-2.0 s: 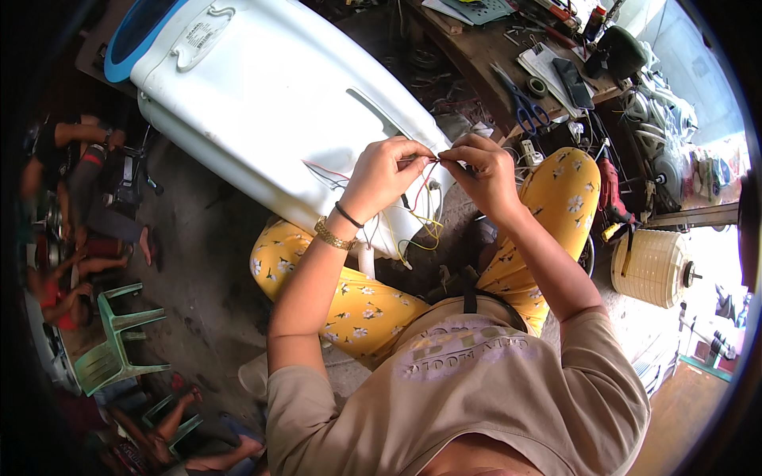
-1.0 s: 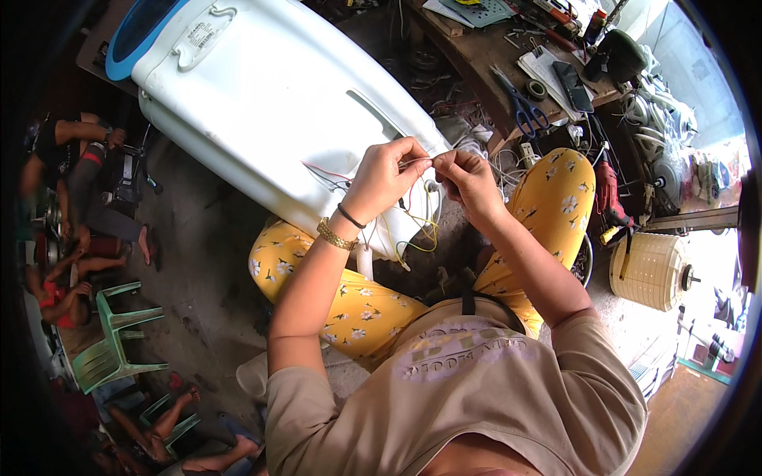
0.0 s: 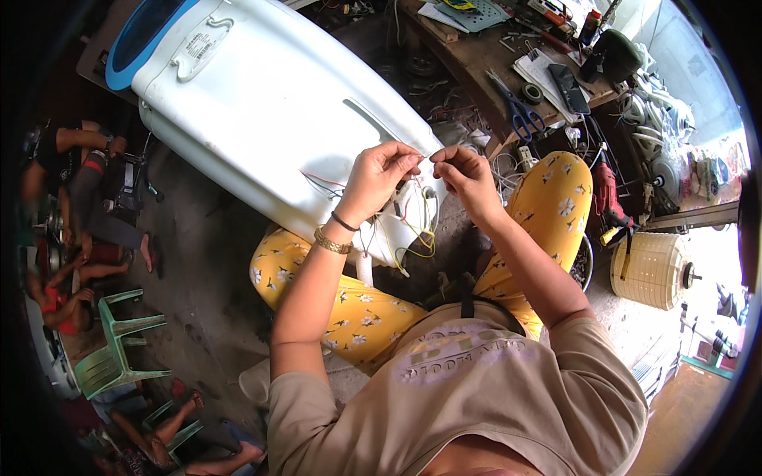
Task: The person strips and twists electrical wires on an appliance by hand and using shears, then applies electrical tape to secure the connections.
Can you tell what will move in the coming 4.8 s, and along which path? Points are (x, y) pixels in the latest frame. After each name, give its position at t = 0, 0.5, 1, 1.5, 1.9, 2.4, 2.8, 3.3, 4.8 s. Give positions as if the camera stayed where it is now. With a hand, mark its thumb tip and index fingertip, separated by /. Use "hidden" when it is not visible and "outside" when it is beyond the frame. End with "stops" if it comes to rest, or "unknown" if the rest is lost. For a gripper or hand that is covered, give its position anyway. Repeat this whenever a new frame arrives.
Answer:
blue-handled shears: (518, 109) (518, 109) (518, 109) (511, 78) (457, 98) (428, 127) (428, 129) (432, 135) (483, 68)
left hand: (415, 158)/(420, 160) (421, 163)/(422, 168) (405, 142)/(407, 145) (405, 118)/(407, 118) (394, 106)/(393, 107) (397, 111)/(392, 118) (398, 117)/(390, 124) (398, 115)/(393, 121) (396, 122)/(399, 133)
right hand: (436, 167)/(432, 163) (436, 166)/(435, 160) (521, 118)/(523, 104) (514, 106)/(512, 88) (448, 165)/(449, 125) (432, 179)/(445, 138) (436, 174)/(448, 134) (441, 176)/(452, 136) (483, 89)/(487, 74)

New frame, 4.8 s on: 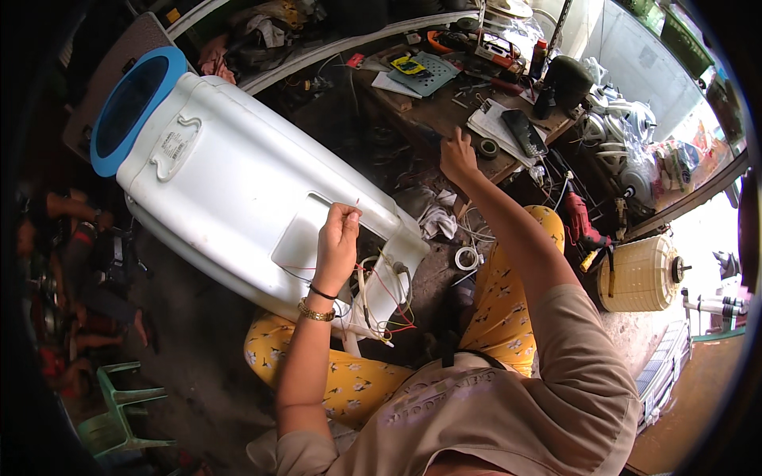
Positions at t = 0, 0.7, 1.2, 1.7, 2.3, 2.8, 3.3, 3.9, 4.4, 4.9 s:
blue-handled shears: (429, 137) (437, 150) stops
bunch of red, yellow and white wires: (381, 293) (378, 294) (375, 292) (378, 288) (381, 291) (372, 303) (373, 307) (381, 288) (376, 283) (377, 282)
left hand: (352, 215)/(356, 223) (367, 223)/(365, 231) (334, 224)/(339, 226) (336, 227)/(339, 222) (351, 225)/(353, 225) (369, 240)/(367, 243) (360, 236)/(360, 238) (380, 246)/(382, 246) (368, 245)/(373, 248) (371, 242)/(374, 246)
right hand: (433, 156)/(434, 140) (386, 231)/(380, 220) (481, 197)/(474, 190) (505, 134)/(523, 109) (494, 118)/(517, 96) (384, 242)/(384, 233) (414, 325)/(424, 311) (394, 250)/(391, 244) (377, 241)/(375, 235) (377, 232)/(378, 231)

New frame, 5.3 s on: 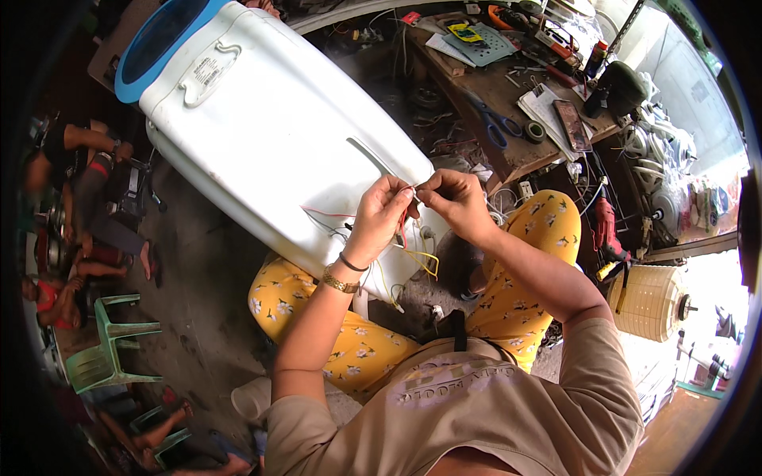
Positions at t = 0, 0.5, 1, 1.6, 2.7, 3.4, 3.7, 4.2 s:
bunch of red, yellow and white wires: (407, 238) (401, 249) (397, 250) (397, 247) (407, 237) (403, 238) (410, 238) (409, 240)
left hand: (410, 190)/(411, 194) (412, 202)/(407, 208) (406, 203)/(401, 206) (406, 198)/(403, 200) (408, 192)/(408, 191) (408, 195)/(406, 194) (416, 197)/(414, 192) (415, 194)/(414, 189)
right hand: (419, 196)/(420, 197) (421, 209)/(422, 197) (415, 198)/(415, 203) (419, 201)/(422, 195) (424, 187)/(423, 187) (422, 195)/(428, 190) (430, 189)/(434, 196) (436, 194)/(436, 186)

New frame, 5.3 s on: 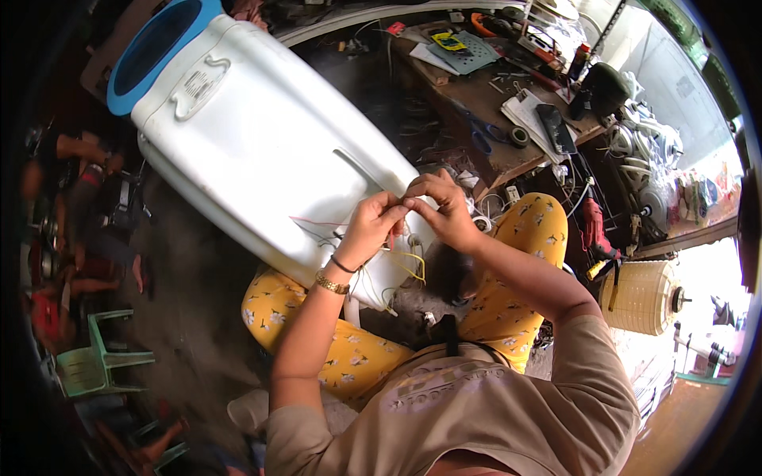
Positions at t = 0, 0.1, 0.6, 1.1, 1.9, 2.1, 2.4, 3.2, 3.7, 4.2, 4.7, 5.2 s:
roll of black electrical tape: (518, 137) (518, 137) (518, 137) (526, 135) (423, 185) (407, 194) (413, 197) (419, 194) (414, 208) (414, 210) (427, 205) (406, 175)
left hand: (406, 208)/(406, 214) (406, 205)/(405, 214) (407, 208)/(404, 217) (404, 201)/(402, 210) (396, 197)/(398, 194) (403, 201)/(403, 194) (402, 202)/(398, 186) (403, 203)/(401, 201) (386, 195)/(383, 194) (399, 204)/(394, 199) (410, 210)/(406, 201) (402, 203)/(397, 196)
right hand: (410, 203)/(411, 198) (409, 204)/(409, 200) (409, 202)/(410, 202) (512, 137)/(516, 131) (428, 205)/(427, 195) (423, 204)/(426, 178) (422, 202)/(427, 171) (409, 212)/(410, 187) (412, 201)/(410, 200) (406, 198)/(406, 199) (415, 201)/(418, 201) (419, 194)/(416, 156)

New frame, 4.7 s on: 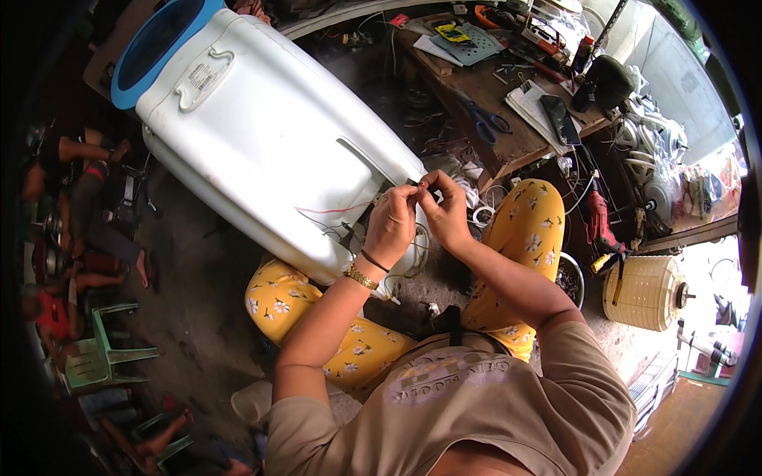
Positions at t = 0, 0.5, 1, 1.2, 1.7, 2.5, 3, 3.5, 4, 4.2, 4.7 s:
roll of black electrical tape: (429, 193) (406, 162) (421, 195) (424, 194) (404, 161) (425, 184) (410, 164) (420, 206) (411, 202) (425, 208) (421, 217)
left hand: (412, 199)/(408, 190) (405, 192)/(400, 185) (400, 191)/(405, 188) (402, 197)/(409, 193) (393, 197)/(397, 192) (402, 195)/(408, 191) (408, 199)/(411, 194) (403, 193)/(405, 191) (401, 194)/(395, 188) (406, 195)/(409, 194) (407, 193)/(404, 190)
right hand: (417, 190)/(421, 190) (421, 183)/(418, 145) (412, 209)/(417, 177) (415, 202)/(412, 185) (409, 191)/(402, 171) (416, 207)/(421, 181) (418, 182)/(409, 164) (450, 220)/(436, 197) (444, 224)/(430, 190) (450, 220)/(438, 197) (450, 235)/(435, 200)

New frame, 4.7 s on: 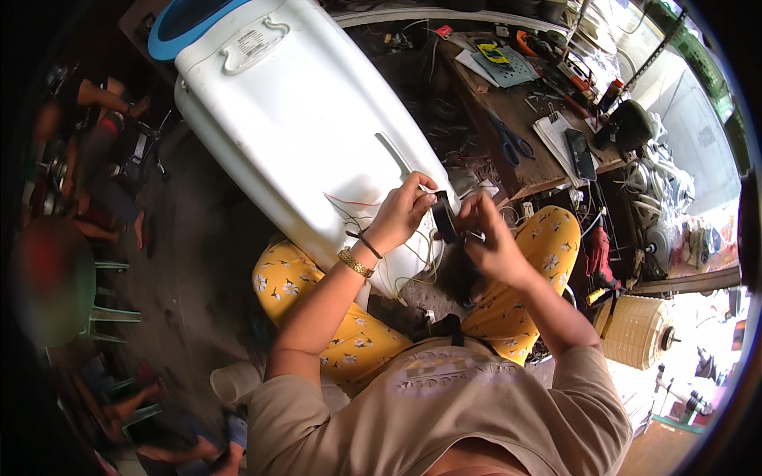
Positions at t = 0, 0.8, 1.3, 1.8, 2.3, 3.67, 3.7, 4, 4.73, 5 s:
roll of black electrical tape: (444, 221) (452, 206) (447, 232) (452, 213) (449, 154) (443, 194) (443, 195) (427, 205) (437, 244) (427, 242)
bunch of red, yellow and white wires: (421, 246) (422, 244) (420, 242) (420, 241) (419, 241) (425, 239) (424, 239) (424, 244) (433, 223) (437, 254)
left hand: (432, 197)/(430, 193) (436, 202)/(438, 202) (432, 195)/(433, 193) (431, 193)/(428, 191) (430, 196)/(428, 193) (429, 199)/(431, 198) (430, 200)/(431, 198) (431, 205)/(429, 196) (447, 248)/(431, 236) (436, 242)/(410, 224)
right hand: (468, 243)/(460, 208) (473, 221)/(468, 195) (476, 242)/(466, 216) (477, 234)/(469, 202) (473, 186)/(469, 154) (432, 203)/(443, 192) (433, 203)/(443, 193) (439, 195)/(445, 198) (458, 214)/(458, 221) (451, 234)/(453, 237)

